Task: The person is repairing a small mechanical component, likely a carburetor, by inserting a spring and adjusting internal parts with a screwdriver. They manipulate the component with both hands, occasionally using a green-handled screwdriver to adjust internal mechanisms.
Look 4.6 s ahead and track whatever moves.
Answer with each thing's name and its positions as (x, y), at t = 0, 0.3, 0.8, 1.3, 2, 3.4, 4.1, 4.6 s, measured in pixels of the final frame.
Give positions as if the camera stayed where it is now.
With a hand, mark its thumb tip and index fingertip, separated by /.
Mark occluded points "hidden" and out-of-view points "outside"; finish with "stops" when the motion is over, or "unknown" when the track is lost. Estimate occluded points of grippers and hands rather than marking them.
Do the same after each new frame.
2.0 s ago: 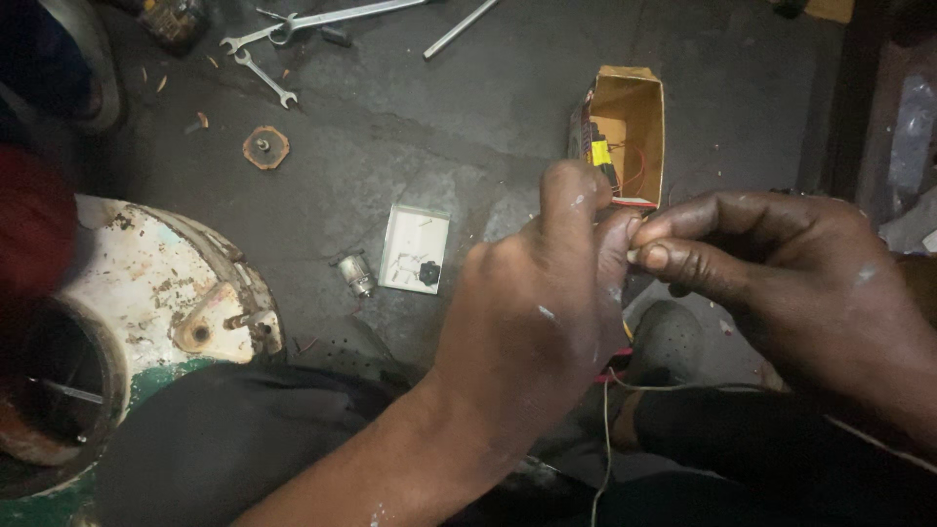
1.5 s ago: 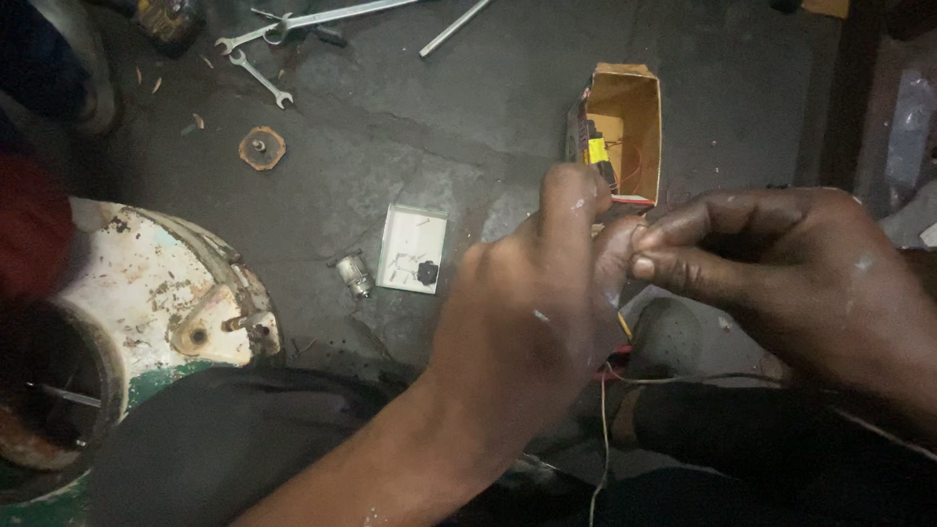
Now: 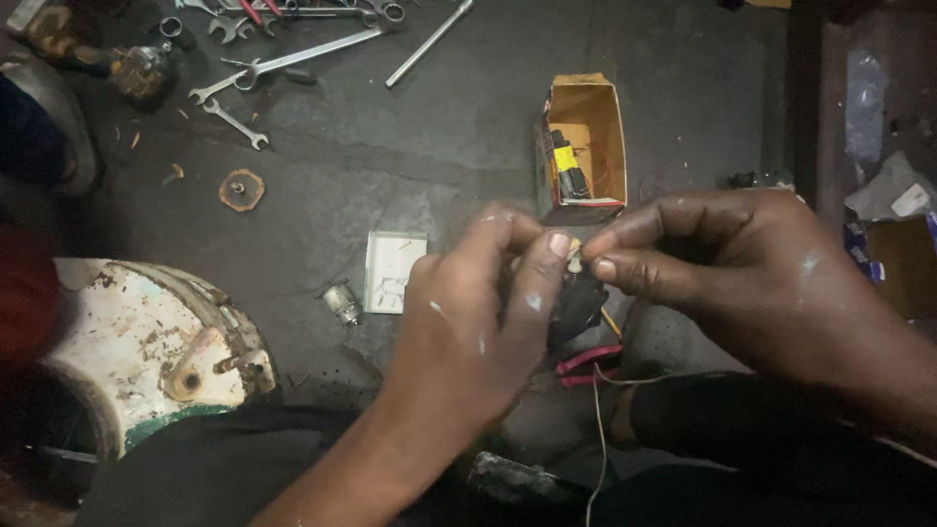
grey pump housing with tan insert: (568, 297) (568, 298) (564, 301) (564, 296) (565, 302) (562, 260) (555, 268) (547, 269)
small round beige valve cap: (574, 252) (573, 251) (572, 261) (574, 254) (565, 257) (596, 274) (590, 278) (582, 281)
left hand: (556, 243)/(545, 252) (556, 248)/(549, 256) (563, 259)/(549, 266) (564, 249)/(553, 257) (544, 255)/(542, 259) (573, 293)/(537, 205) (571, 304)/(563, 219) (568, 286)/(560, 213)
right hand: (625, 274)/(616, 263) (622, 274)/(612, 255) (613, 280)/(600, 259) (613, 290)/(608, 268) (606, 291)/(596, 270) (628, 282)/(616, 262) (622, 281)/(606, 262) (616, 289)/(603, 271)

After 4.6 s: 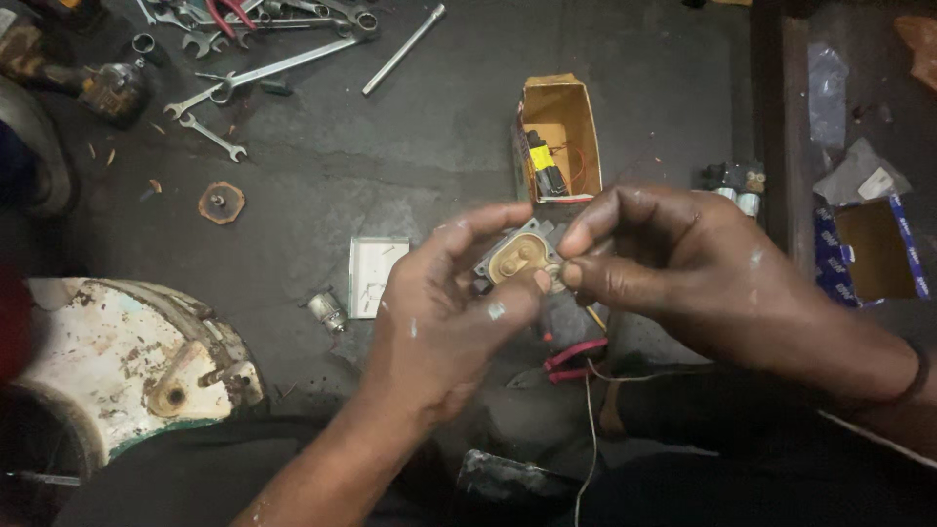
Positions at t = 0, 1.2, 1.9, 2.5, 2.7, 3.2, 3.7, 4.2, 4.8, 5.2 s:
grey pump housing with tan insert: (521, 263) (459, 248) (469, 244) (485, 205) (482, 200) (503, 194) (516, 205) (523, 207) (511, 196) (512, 201)
small round beige valve cap: (556, 274) hidden hidden hidden hidden hidden (550, 215) (557, 218) (545, 206) (547, 211)
green-handled screwdriver with yellow shaft: (594, 315) (594, 315) (567, 314) (563, 145) (723, 67) (901, 36) (878, 77) (867, 106) (870, 167) (854, 100)
left hand: (541, 278)/(532, 209) (449, 244)/(467, 187) (465, 248)/(473, 198) (482, 204)/(485, 158) (482, 194)/(482, 149) (516, 199)/(489, 137) (529, 229)/(496, 155) (534, 229)/(501, 156) (527, 219)/(485, 154) (531, 227)/(490, 149)
right hand: (590, 280)/(577, 264) (543, 315)/(556, 321) (564, 298)/(573, 298) (565, 130)/(566, 151) (673, 99)/(697, 69) (825, 74)/(850, 10) (785, 136)/(710, 157) (774, 146)/(710, 164) (749, 198)/(713, 205) (764, 128)/(695, 169)

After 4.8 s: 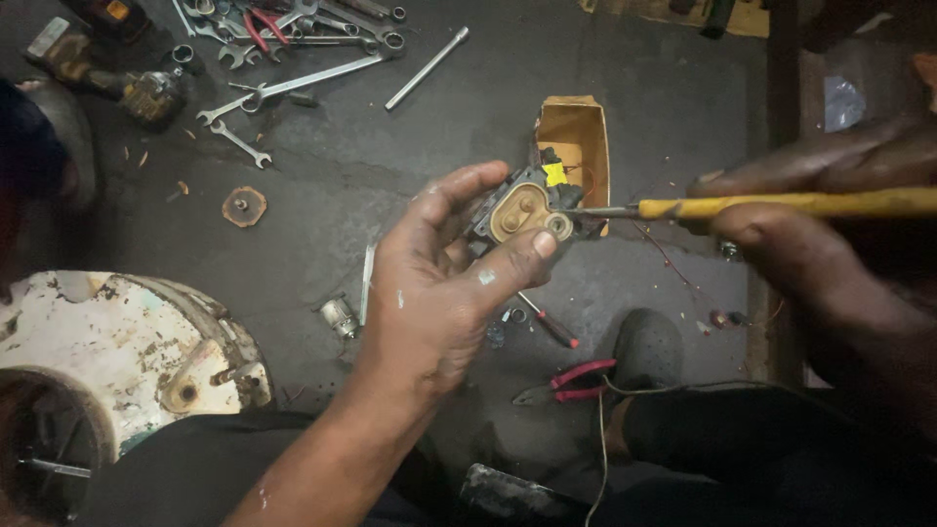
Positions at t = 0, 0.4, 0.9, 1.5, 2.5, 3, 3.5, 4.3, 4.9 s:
grey pump housing with tan insert: (526, 214) (526, 219) (521, 213) (531, 218) (537, 222) (538, 231) (542, 235) (550, 238) (555, 246)
small round beige valve cap: (558, 225) (560, 230) (554, 226) (563, 235) (570, 239) (572, 251) (575, 256) (577, 251) (589, 263)
green-handled screwdriver with yellow shaft: (878, 203) (866, 136) (867, 192) (866, 167) (858, 134) (864, 125) (805, 126) (867, 111) (692, 223)
left hand: (540, 237)/(502, 173) (543, 245)/(507, 168) (537, 244)/(502, 176) (541, 252)/(509, 182) (545, 251)/(523, 185) (548, 261)/(526, 189) (557, 266)/(536, 187) (550, 254)/(550, 194) (564, 272)/(550, 206)
right hand: (761, 226)/(725, 232) (776, 159)/(707, 195) (765, 213)/(704, 233) (744, 178)/(697, 197) (774, 154)/(697, 189) (776, 150)/(718, 192) (748, 138)/(723, 152) (793, 132)/(752, 145) (640, 298)/(635, 237)

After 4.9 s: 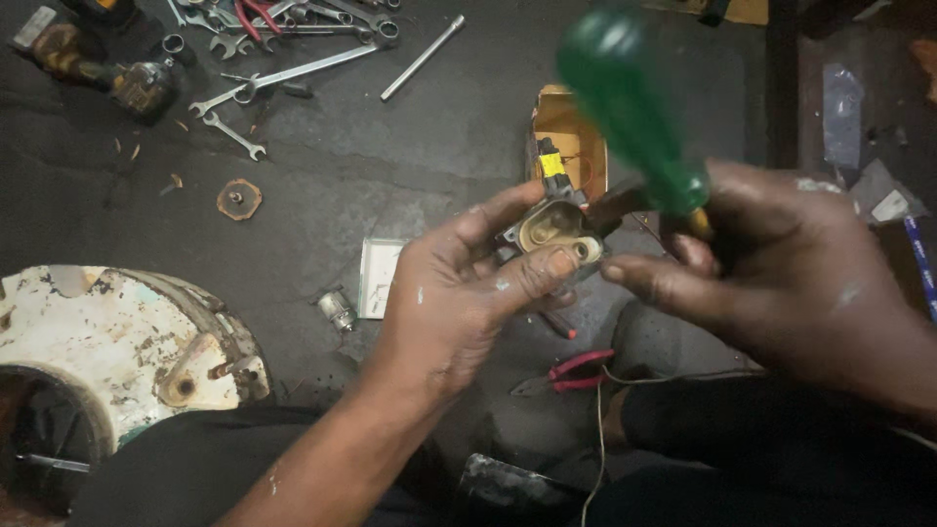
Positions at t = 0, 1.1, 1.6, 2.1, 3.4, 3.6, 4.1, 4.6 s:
grey pump housing with tan insert: (553, 234) (570, 252) (569, 245) (565, 244) (560, 251) stops
small round beige valve cap: (587, 250) (691, 224) (626, 247) (609, 263) (600, 267) stops
green-handled screwdriver with yellow shaft: (691, 209) (749, 162) (691, 201) (683, 222) (678, 227) (676, 222) (674, 213) (667, 209)
left hand: (562, 260)/(548, 194) (574, 270)/(559, 212) (577, 268)/(565, 214) (576, 271)/(568, 216) (575, 268)/(563, 216) (575, 268)/(563, 217) (578, 269)/(559, 216) (573, 270)/(553, 217)
right hand: (639, 285)/(634, 225) (718, 250)/(700, 219) (656, 262)/(631, 239) (645, 282)/(619, 255) (643, 286)/(620, 250) (640, 280)/(624, 248) (640, 263)/(625, 247) (636, 262)/(625, 247)

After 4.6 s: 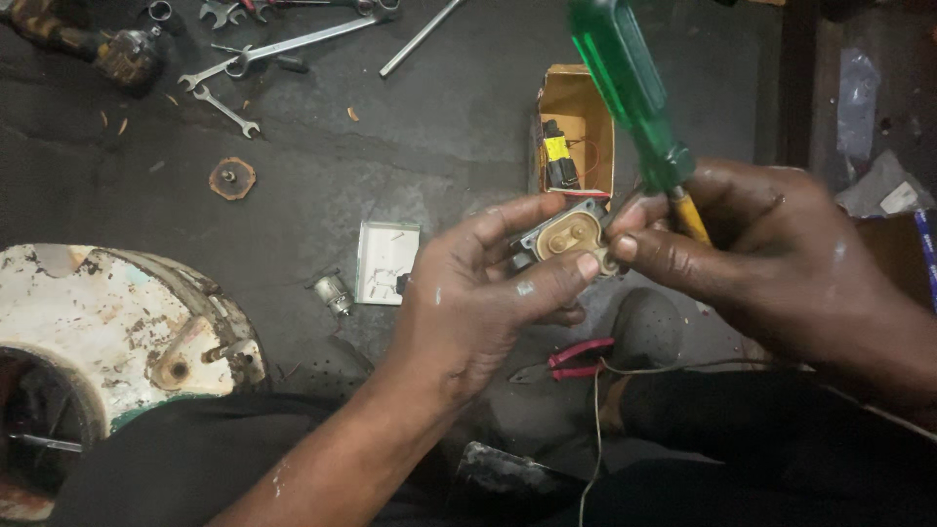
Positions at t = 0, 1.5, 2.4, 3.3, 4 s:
grey pump housing with tan insert: (568, 242) (567, 246) (571, 253) (567, 266) hidden
small round beige valve cap: (606, 259) (602, 264) (609, 273) (614, 277) (615, 283)
green-handled screwdriver with yellow shaft: (679, 198) (681, 216) (674, 246) (670, 256) (667, 260)
left hand: (581, 260)/(560, 204) (580, 267)/(567, 212) (569, 270)/(570, 223) (586, 272)/(583, 236) (592, 279)/(579, 218)
right hand: (645, 252)/(633, 236) (638, 284)/(622, 245) (628, 301)/(636, 251) (629, 309)/(634, 257) (631, 313)/(639, 253)

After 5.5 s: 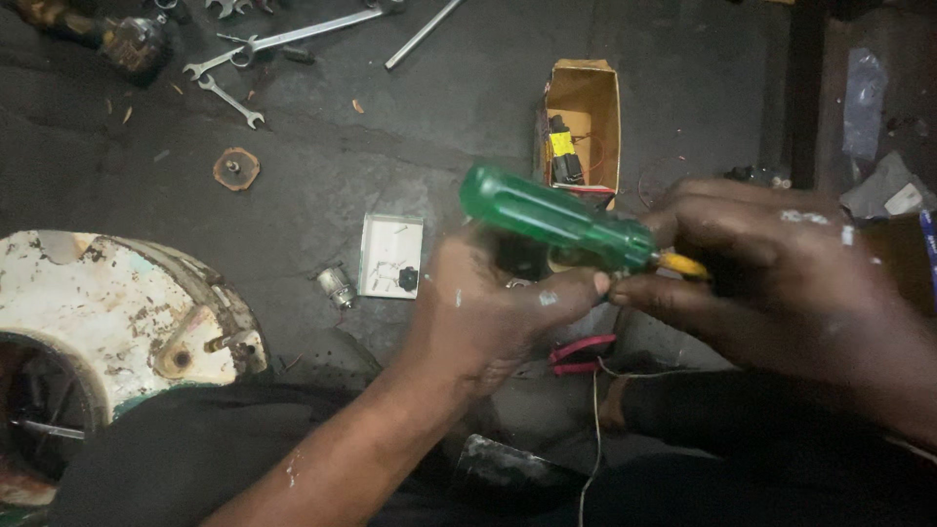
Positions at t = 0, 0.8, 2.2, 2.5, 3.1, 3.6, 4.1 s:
grey pump housing with tan insert: (564, 261) (574, 248) (557, 253) (559, 256) (537, 255) (543, 231) (539, 224)
small round beige valve cap: hidden (607, 273) (585, 274) (573, 269) (554, 261) (537, 254) (535, 247)
green-handled screwdriver with yellow shaft: (662, 259) (660, 216) (634, 215) (630, 214) (626, 215) (663, 182) (666, 182)
left hand: (595, 284)/(578, 235) (591, 282)/(567, 210) (574, 281)/(558, 211) (575, 287)/(558, 202) (564, 279)/(550, 215) (509, 240)/(528, 193) (529, 246)/(523, 187)
right hand: (638, 304)/(643, 278) (635, 275)/(633, 244) (605, 287)/(608, 253) (590, 282)/(603, 239) (599, 273)/(593, 240) (636, 224)/(636, 215) (637, 202)/(633, 201)

